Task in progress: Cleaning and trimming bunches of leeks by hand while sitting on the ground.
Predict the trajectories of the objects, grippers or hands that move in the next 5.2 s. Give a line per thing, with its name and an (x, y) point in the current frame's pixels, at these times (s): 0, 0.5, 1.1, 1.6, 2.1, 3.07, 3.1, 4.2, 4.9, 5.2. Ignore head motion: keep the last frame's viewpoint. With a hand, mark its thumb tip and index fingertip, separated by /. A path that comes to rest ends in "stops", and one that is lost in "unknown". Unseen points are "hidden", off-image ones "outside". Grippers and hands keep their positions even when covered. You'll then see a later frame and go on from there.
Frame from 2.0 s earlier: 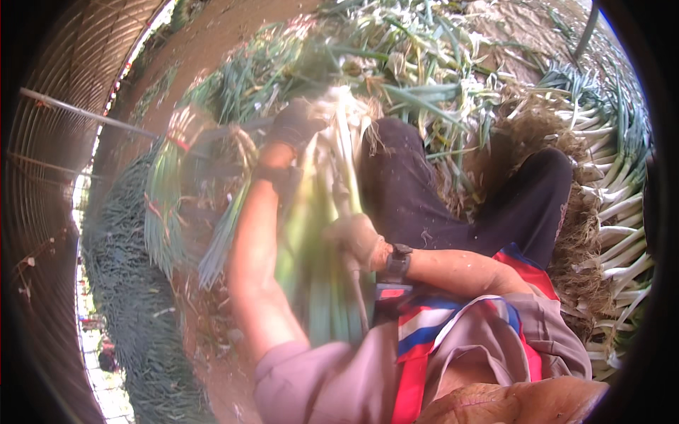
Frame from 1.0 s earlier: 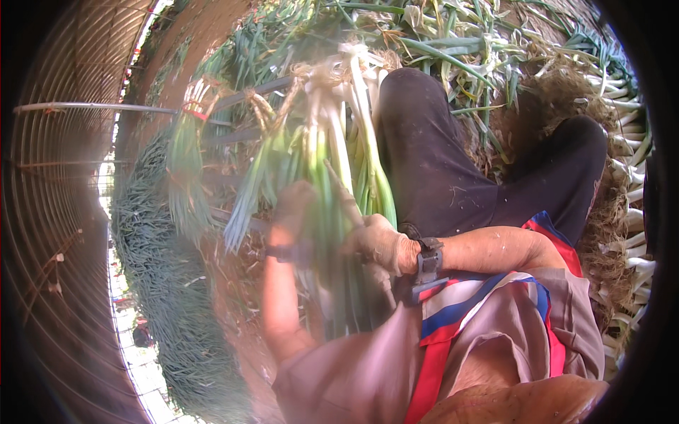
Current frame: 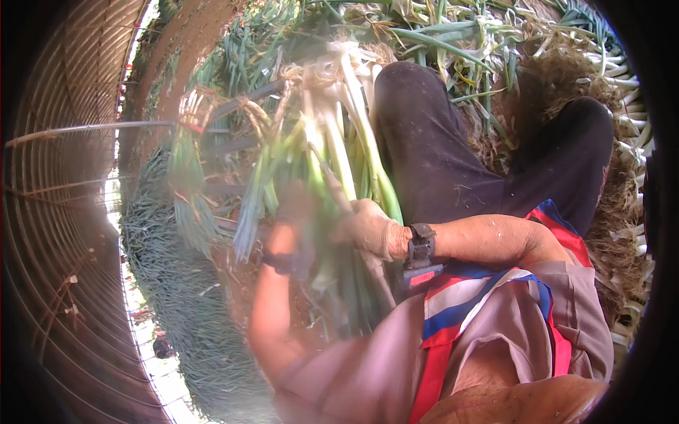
air nozzle peeling tool with hose: (345, 206) (346, 221) (344, 195) (340, 189) (366, 164) (353, 182) (353, 188) (354, 183) (343, 166) (350, 185)
left hand: (315, 197)/(305, 192) (312, 200)/(301, 195) (334, 238)/(319, 228) (325, 246)/(324, 231) (325, 198)/(326, 190) (296, 164)/(278, 157) (299, 161)/(282, 155) (344, 212)/(326, 210) (343, 209)/(321, 206) (305, 189)/(287, 182)
right hand: (336, 231)/(340, 221) (341, 258)/(347, 252) (330, 219)/(327, 199) (335, 212)/(337, 197) (348, 195)/(353, 188) (345, 217)/(353, 212) (344, 222)/(351, 216) (338, 209)/(344, 208) (330, 200)/(334, 191) (333, 222)/(341, 216)

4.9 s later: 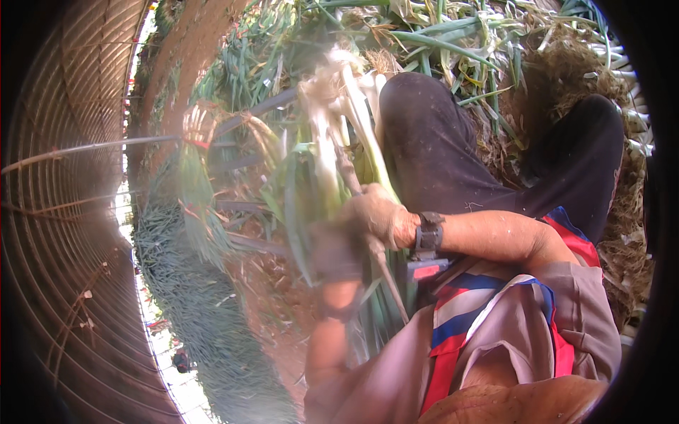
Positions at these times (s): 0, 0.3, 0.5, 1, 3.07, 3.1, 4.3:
air nozzle peeling tool with hose: (353, 185) (361, 206) (363, 205) (340, 178) (385, 204) (384, 207) (400, 217)
bunch of leeks: (337, 196) (338, 193) (337, 199) (337, 208) (345, 202) (344, 203) (363, 231)
left hand: (356, 228)/(333, 226) (316, 209)/(297, 202) (324, 212)/(325, 202) (377, 232)/(377, 219) (340, 186)/(324, 169) (339, 192)/(326, 176) (401, 293)/(408, 276)
right hand: (341, 221)/(345, 211) (345, 246)/(354, 238) (358, 239)/(365, 234) (336, 209)/(343, 210) (373, 247)/(384, 241) (373, 247)/(385, 242) (395, 255)/(408, 251)

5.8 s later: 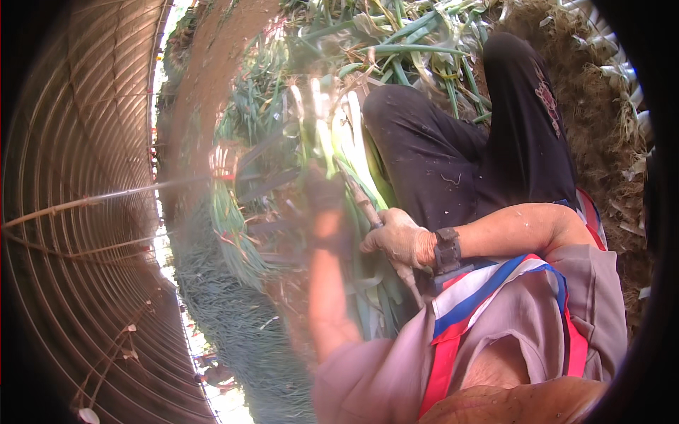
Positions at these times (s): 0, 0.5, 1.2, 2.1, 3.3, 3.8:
air nozzle peeling tool with hose: (368, 209) (363, 185) (352, 183) (370, 179) (367, 206) (364, 190)
left hand: (334, 169)/(320, 164) (348, 193)/(333, 178) (362, 222)/(345, 199) (368, 194)/(373, 184) (344, 172)/(319, 165) (347, 214)/(325, 196)
right hand: (363, 247)/(376, 241) (356, 218)/(371, 211) (346, 200)/(354, 206) (360, 218)/(369, 208) (364, 244)/(377, 235) (358, 223)/(371, 216)

